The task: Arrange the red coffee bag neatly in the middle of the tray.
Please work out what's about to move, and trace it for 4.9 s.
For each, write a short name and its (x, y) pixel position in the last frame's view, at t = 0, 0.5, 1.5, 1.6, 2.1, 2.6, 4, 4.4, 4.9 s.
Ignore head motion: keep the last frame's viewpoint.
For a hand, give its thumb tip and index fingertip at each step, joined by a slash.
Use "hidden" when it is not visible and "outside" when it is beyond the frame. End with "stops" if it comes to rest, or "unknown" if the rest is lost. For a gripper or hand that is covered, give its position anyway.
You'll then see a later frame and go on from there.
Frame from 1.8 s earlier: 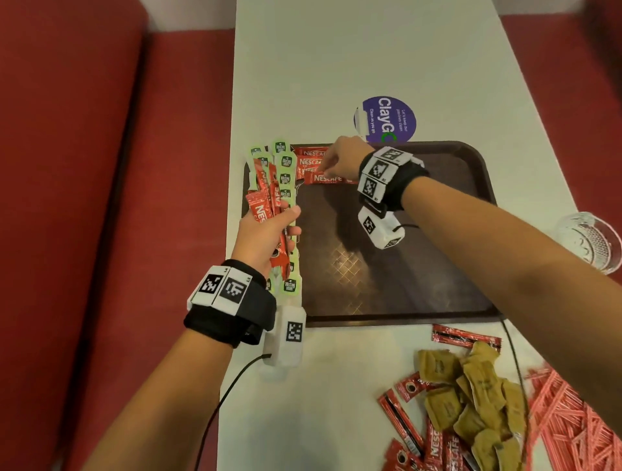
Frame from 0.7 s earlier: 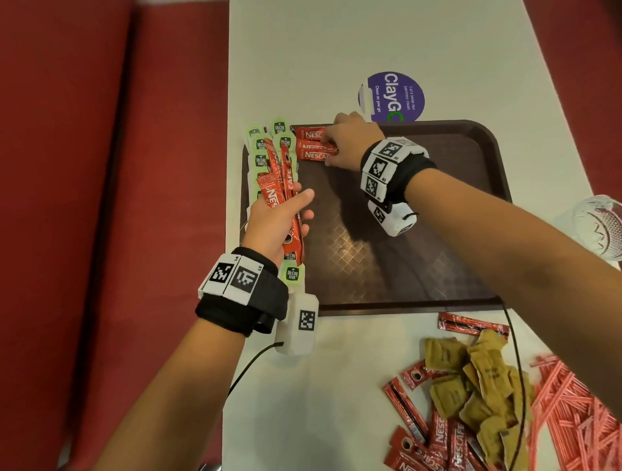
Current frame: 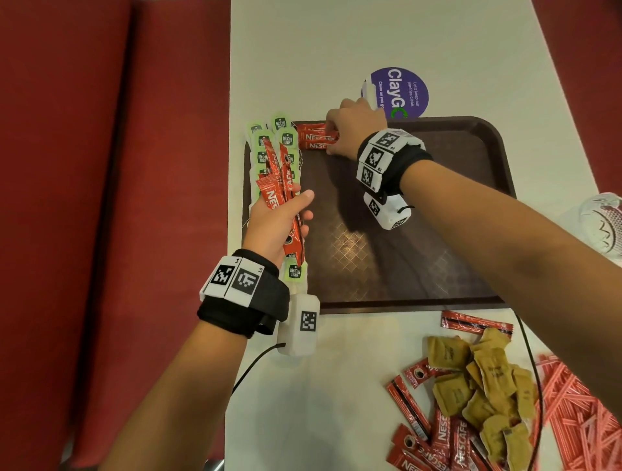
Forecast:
bunch of red Nescafe sachets: (282, 196) (282, 197) (272, 205) (271, 205) (268, 219) (246, 215) (276, 210) (275, 213) (245, 214)
red Nescafe sachet: hidden hidden (304, 232) (307, 234) (333, 223) (348, 155) (326, 148) stops
red Nescafe sachet: hidden hidden hidden hidden hidden hidden hidden (317, 195) (336, 153)
left hand: (309, 191)/(302, 185) (311, 189)/(304, 185) (295, 174)/(301, 178) (298, 181)/(301, 181) (307, 214)/(296, 207) (275, 199)/(271, 202) (300, 206)/(296, 200) (310, 206)/(301, 202) (271, 197)/(270, 199)
right hand: (327, 146)/(331, 126) (325, 147)/(327, 122) (305, 236)/(304, 216) (304, 238)/(308, 225) (334, 235)/(338, 221) (368, 156)/(368, 148) (335, 141)/(344, 131) (336, 182)/(322, 169) (359, 155)/(361, 152)

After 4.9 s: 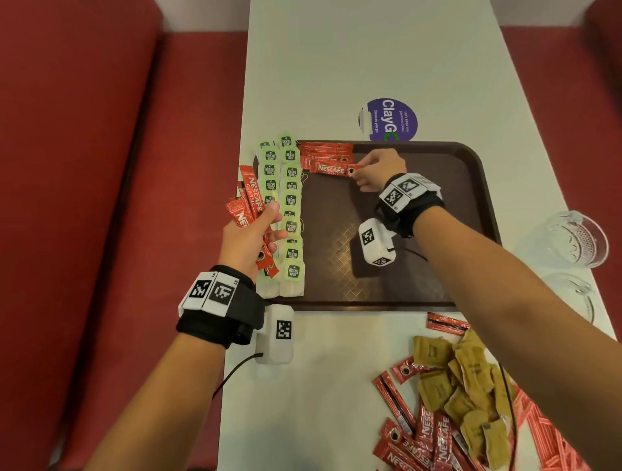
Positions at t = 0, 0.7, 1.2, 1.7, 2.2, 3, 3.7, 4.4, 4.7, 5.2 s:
bunch of red Nescafe sachets: (252, 216) (255, 215) (281, 218) (266, 240) (265, 248) (265, 244) (274, 239) (294, 250) (291, 251) (272, 243)
red Nescafe sachet: hidden hidden (289, 183) (349, 178) (326, 175) (323, 174) (328, 180) stops
red Nescafe sachet: hidden hidden hidden hidden hidden hidden (306, 216) (317, 217) (320, 218) (340, 187)
left hand: (276, 202)/(274, 204) (281, 202)/(279, 204) (302, 212)/(307, 206) (297, 217)/(297, 218) (291, 223)/(291, 224) (291, 219)/(291, 221) (308, 225)/(304, 216) (325, 229)/(316, 222) (312, 220)/(310, 215) (290, 209)/(288, 206)
right hand: (355, 171)/(356, 168) (344, 169)/(356, 158) (324, 160)/(328, 150) (348, 182)/(354, 172) (332, 172)/(335, 167) (330, 169)/(333, 162) (315, 193)/(312, 197) (326, 216)/(324, 196) (333, 219)/(326, 214) (355, 198)/(359, 191)

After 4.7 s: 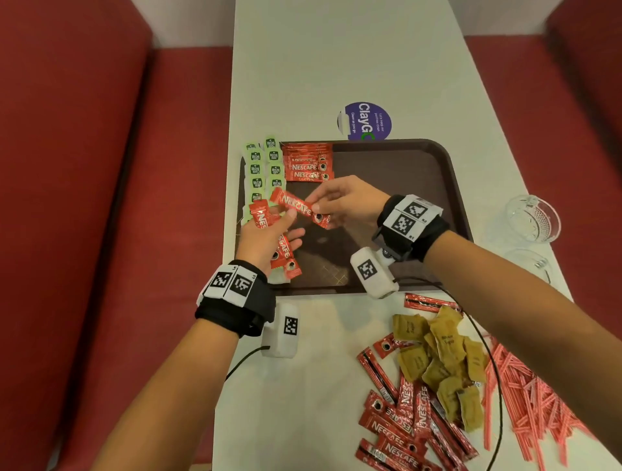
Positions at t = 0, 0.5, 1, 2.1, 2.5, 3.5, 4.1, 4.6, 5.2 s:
bunch of red Nescafe sachets: (276, 239) (258, 232) (246, 230) (254, 227) (259, 226) (253, 244) (246, 270) (238, 258) (251, 230)
red Nescafe sachet: (301, 208) (320, 181) (309, 178) (309, 176) (309, 177) (312, 180) hidden hidden hidden
red Nescafe sachet: hidden hidden hidden hidden hidden (304, 196) (309, 180) stops
left hand: (294, 209)/(292, 205) (273, 201)/(272, 198) (263, 201)/(262, 197) (263, 190)/(265, 197) (225, 177)/(261, 199) (261, 206)/(263, 209) (256, 232)/(255, 235) (246, 218)/(247, 224) (221, 193)/(247, 207)
right hand: (313, 208)/(307, 204) (334, 190)/(337, 184) (321, 179)/(333, 174) (323, 178)/(337, 165) (316, 178)/(331, 169) (325, 202)/(327, 194) (321, 179)/(326, 170) (318, 178)/(330, 168) (277, 224)/(280, 222)

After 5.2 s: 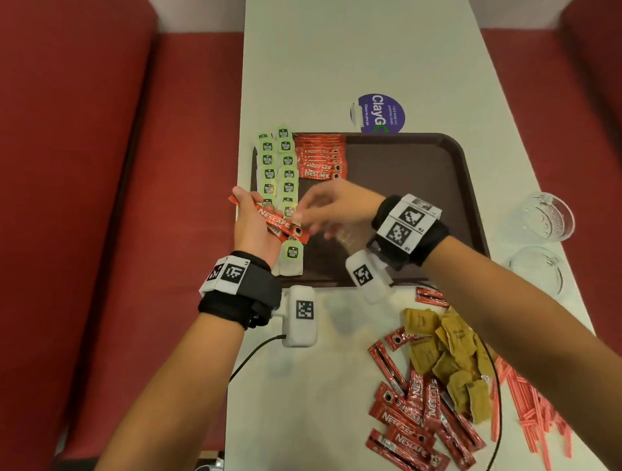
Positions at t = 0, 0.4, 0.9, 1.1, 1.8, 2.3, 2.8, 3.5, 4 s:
red Nescafe sachet: (276, 219) (331, 188) (320, 173) (320, 172) hidden hidden hidden hidden hidden
red Nescafe sachet: hidden (256, 232) (251, 227) (252, 225) (270, 209) (303, 200) (333, 186) (321, 181) (321, 177)
left hand: (238, 183)/(264, 198) (236, 203)/(256, 214) (235, 196)/(255, 207) (236, 195)/(257, 206) (244, 182)/(275, 180) (277, 191)/(278, 190) (321, 204)/(322, 208) (305, 284)/(309, 280) (380, 362)/(380, 353)
right hand: (294, 216)/(296, 214) (351, 190)/(348, 185) (335, 172)/(340, 165) (335, 169)/(342, 161) (302, 174)/(308, 170) (315, 195)/(305, 199) (324, 193)/(321, 183) (323, 178)/(328, 172) (325, 175)/(331, 170)

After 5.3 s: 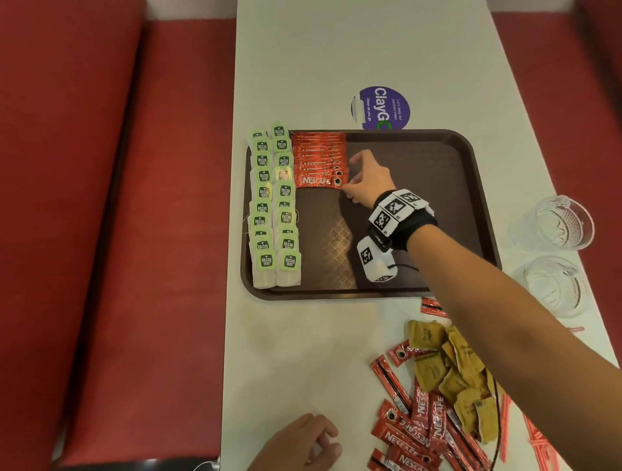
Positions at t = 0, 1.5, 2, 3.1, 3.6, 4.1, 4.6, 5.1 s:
red Nescafe sachet: (435, 308) (473, 328) hidden hidden hidden hidden hidden hidden
bundle of red Nescafe sachets: (406, 419) (406, 419) (388, 408) (394, 427) (393, 405) (408, 404) (391, 347) (392, 378)
small bunch of red sachets: hidden hidden hidden (505, 367) (502, 379) (504, 393) (460, 386) (446, 370)
left hand: outside/(338, 463) (386, 385)/(388, 375) (417, 379)/(404, 325) (407, 469)/(410, 408) (398, 433)/(392, 415) (419, 437)/(417, 437) (403, 394)/(417, 377) (414, 437)/(405, 401)
right hand: (342, 185)/(350, 165) (468, 333)/(472, 327) (433, 428)/(402, 404) (466, 372)/(484, 359) (477, 373)/(476, 365) (479, 395)/(484, 386) (455, 388)/(445, 372) (438, 381)/(442, 361)

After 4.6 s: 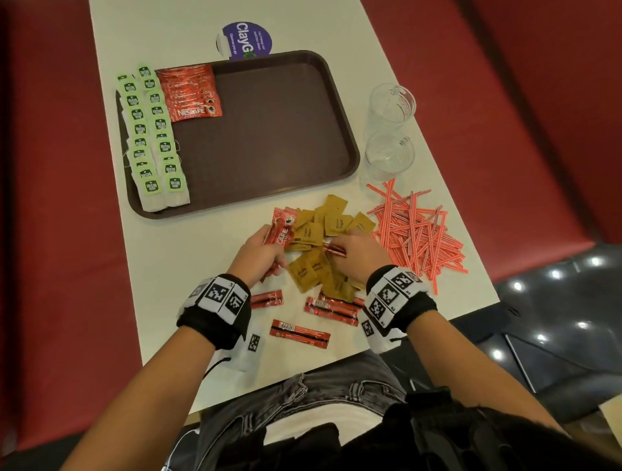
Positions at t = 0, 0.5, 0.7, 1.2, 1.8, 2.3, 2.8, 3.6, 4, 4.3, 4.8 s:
bundle of red Nescafe sachets: (279, 236) (291, 266) (278, 279) (273, 243) (253, 200) (263, 249) (249, 220) (192, 192) (156, 168) (144, 167) (141, 189)
small bunch of red sachets: (335, 250) (325, 242) (331, 230) (337, 210) (280, 202) (329, 247) (291, 209) hidden hidden hidden hidden
red Nescafe sachet: hidden hidden hidden hidden hidden hidden hidden (223, 159) (196, 168) (187, 140) (198, 114)
pile of mustard-yellow packets: (326, 243) (324, 243) (320, 246) (318, 253) stops
left hand: (282, 259)/(288, 242) (298, 291)/(293, 272) (279, 297)/(273, 279) (285, 252)/(282, 250) (282, 201)/(279, 192) (282, 243)/(285, 231) (274, 206)/(280, 201) (208, 180)/(205, 171) (173, 153)/(169, 146) (152, 148)/(153, 144) (148, 168)/(150, 163)
right hand: (329, 250)/(325, 245) (318, 250)/(323, 238) (317, 243)/(325, 239) (326, 221)/(333, 215) (259, 231)/(260, 217) (307, 253)/(308, 255) (290, 167)/(260, 172) (218, 168)/(218, 163) (199, 166)/(188, 161) (210, 137)/(203, 130) (210, 108)/(209, 106)

